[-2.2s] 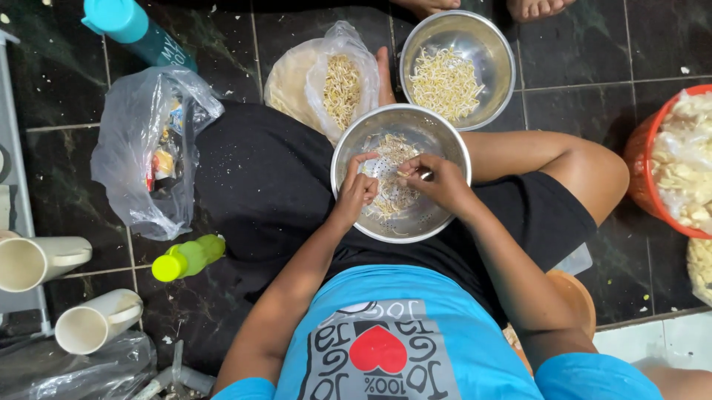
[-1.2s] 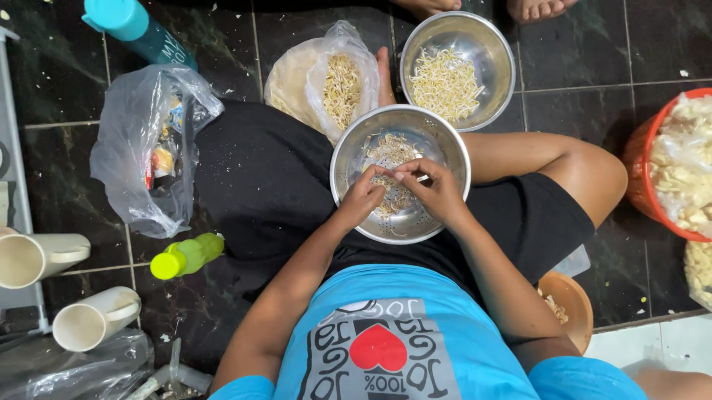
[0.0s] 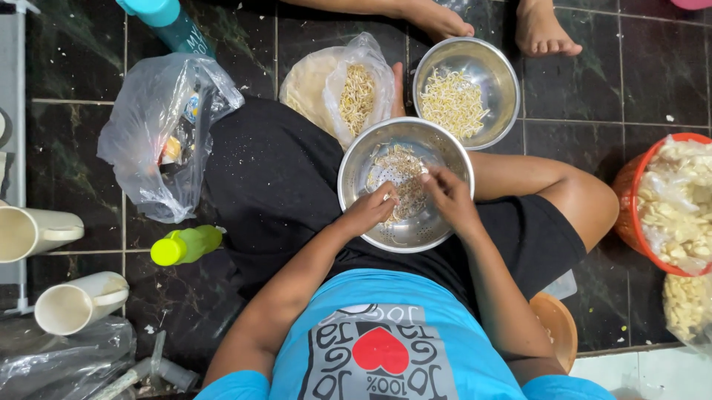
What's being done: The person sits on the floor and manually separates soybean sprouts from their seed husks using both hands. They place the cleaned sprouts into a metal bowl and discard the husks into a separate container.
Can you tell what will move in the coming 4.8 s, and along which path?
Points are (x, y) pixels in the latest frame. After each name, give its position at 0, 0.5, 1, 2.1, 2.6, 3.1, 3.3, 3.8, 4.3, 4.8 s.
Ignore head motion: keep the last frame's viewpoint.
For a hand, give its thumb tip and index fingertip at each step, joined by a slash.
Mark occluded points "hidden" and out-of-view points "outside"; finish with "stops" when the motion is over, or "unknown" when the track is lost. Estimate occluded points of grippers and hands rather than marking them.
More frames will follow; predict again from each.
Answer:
pale bean sprout: (386, 197) (389, 197) hidden (390, 217) (390, 216) hidden hidden hidden hidden hidden
pale bean sprout: hidden hidden hidden hidden (412, 172) (445, 175) (454, 171) (476, 160) (566, 140) (546, 121)
left hand: (393, 202)/(395, 204) (394, 201)/(394, 202) (397, 217)/(395, 222) (396, 224)/(393, 225) (393, 225)/(394, 224) stops
right hand: (422, 177)/(420, 175) (406, 191)/(402, 188) (377, 172)/(380, 161) (418, 174)/(415, 168) (417, 179)/(412, 167) (450, 179)/(440, 170) (461, 171)/(450, 163) (484, 164)/(475, 152) (570, 148)/(570, 137) (550, 128)/(556, 119)

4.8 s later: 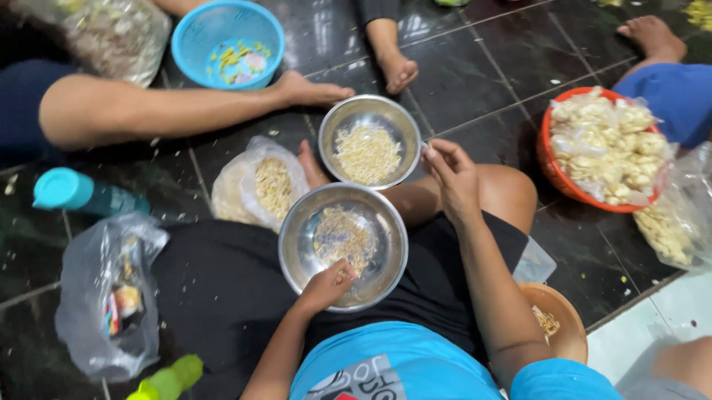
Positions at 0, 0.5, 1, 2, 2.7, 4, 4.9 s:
pale bean sprout: hidden hidden (342, 276) hidden hidden hidden (348, 290)
left hand: (350, 281)/(353, 278) (349, 282)/(352, 278) (347, 283)/(351, 279) (351, 282)/(353, 270) (345, 272)/(346, 278) (346, 274)/(359, 266) (353, 298)/(364, 299)
right hand: (429, 150)/(431, 140) (335, 212)/(332, 205) (330, 224)/(334, 216) (351, 273)/(348, 269) (345, 268)/(349, 265) (366, 232)/(364, 226) (338, 257)/(335, 252)

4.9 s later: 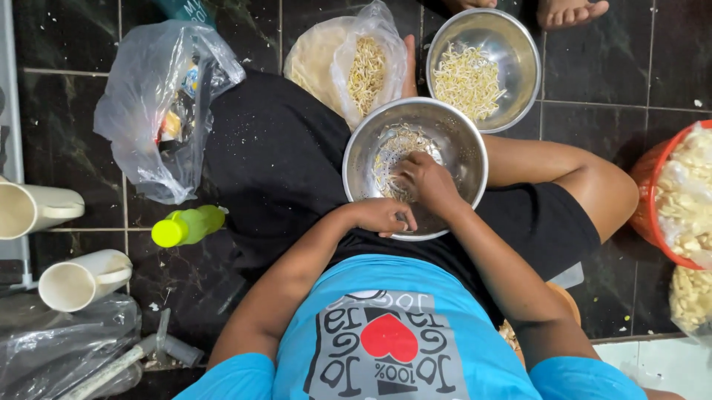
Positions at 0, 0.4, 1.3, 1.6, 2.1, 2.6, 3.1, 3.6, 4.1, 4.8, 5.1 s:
pale bean sprout: (400, 217) (401, 223) (399, 221) (399, 221) (398, 222) (396, 223) (398, 220) (400, 212) stops
left hand: (404, 225)/(412, 231) (404, 233)/(409, 239) (404, 232)/(408, 236) (403, 233)/(407, 236) (401, 233)/(407, 237) (404, 236)/(400, 239) (402, 231)/(406, 232) (403, 218)/(407, 215) (406, 214)/(407, 207) (399, 204)/(411, 209) (399, 206)/(411, 212)
right hand: (401, 180)/(400, 173) (486, 123)/(491, 101) (413, 174)/(415, 157) (411, 170)/(409, 166) (489, 109)/(492, 90) (381, 187)/(382, 179) (401, 178)/(400, 173) (409, 199)/(407, 192) (403, 204)/(401, 201) (406, 206)/(405, 206) (404, 211)/(407, 209)

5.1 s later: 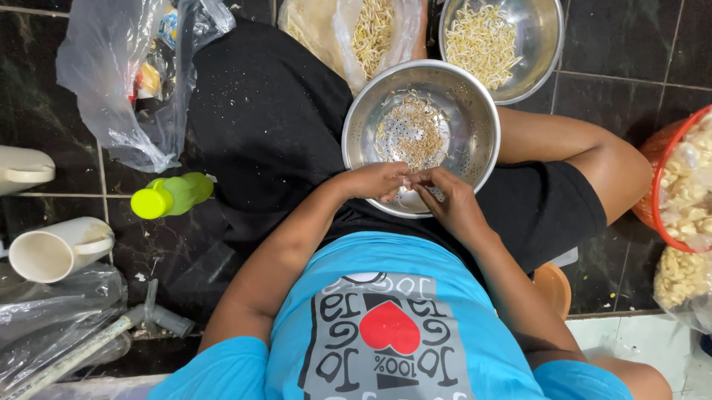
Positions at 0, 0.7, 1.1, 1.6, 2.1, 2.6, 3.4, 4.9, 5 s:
pale bean sprout: (406, 181) (401, 205) (398, 209) (402, 192) (402, 192) (403, 191) (412, 182) (432, 160) hidden
left hand: (402, 179)/(413, 185) (406, 203)/(407, 212) (407, 206)/(408, 213) (410, 197)/(406, 206) (408, 196)/(408, 204) (407, 192)/(408, 201) (409, 187)/(406, 195) (403, 161)/(421, 158) (398, 153)/(419, 144)
right hand: (409, 185)/(413, 183) (387, 155)/(388, 149) (381, 156)/(383, 150) (426, 177)/(420, 173) (432, 174)/(425, 164) (428, 186)/(430, 171) (420, 193)/(419, 179) (437, 171)/(432, 150) (469, 139)/(461, 127)

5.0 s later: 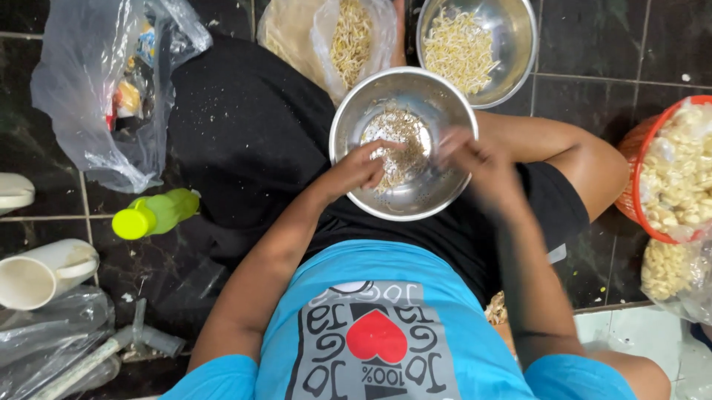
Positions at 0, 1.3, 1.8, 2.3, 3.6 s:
pale bean sprout: hidden (404, 172) (408, 178) (395, 168) (386, 167)
left hand: (382, 161)/(402, 151) (374, 159)/(391, 137) (381, 166)/(399, 151) (390, 172)/(395, 174) (382, 165)/(388, 173)
right hand: (449, 145)/(441, 133) (409, 186)/(401, 164) (409, 174)/(408, 161) (398, 166)/(401, 159) (402, 161)/(398, 156)

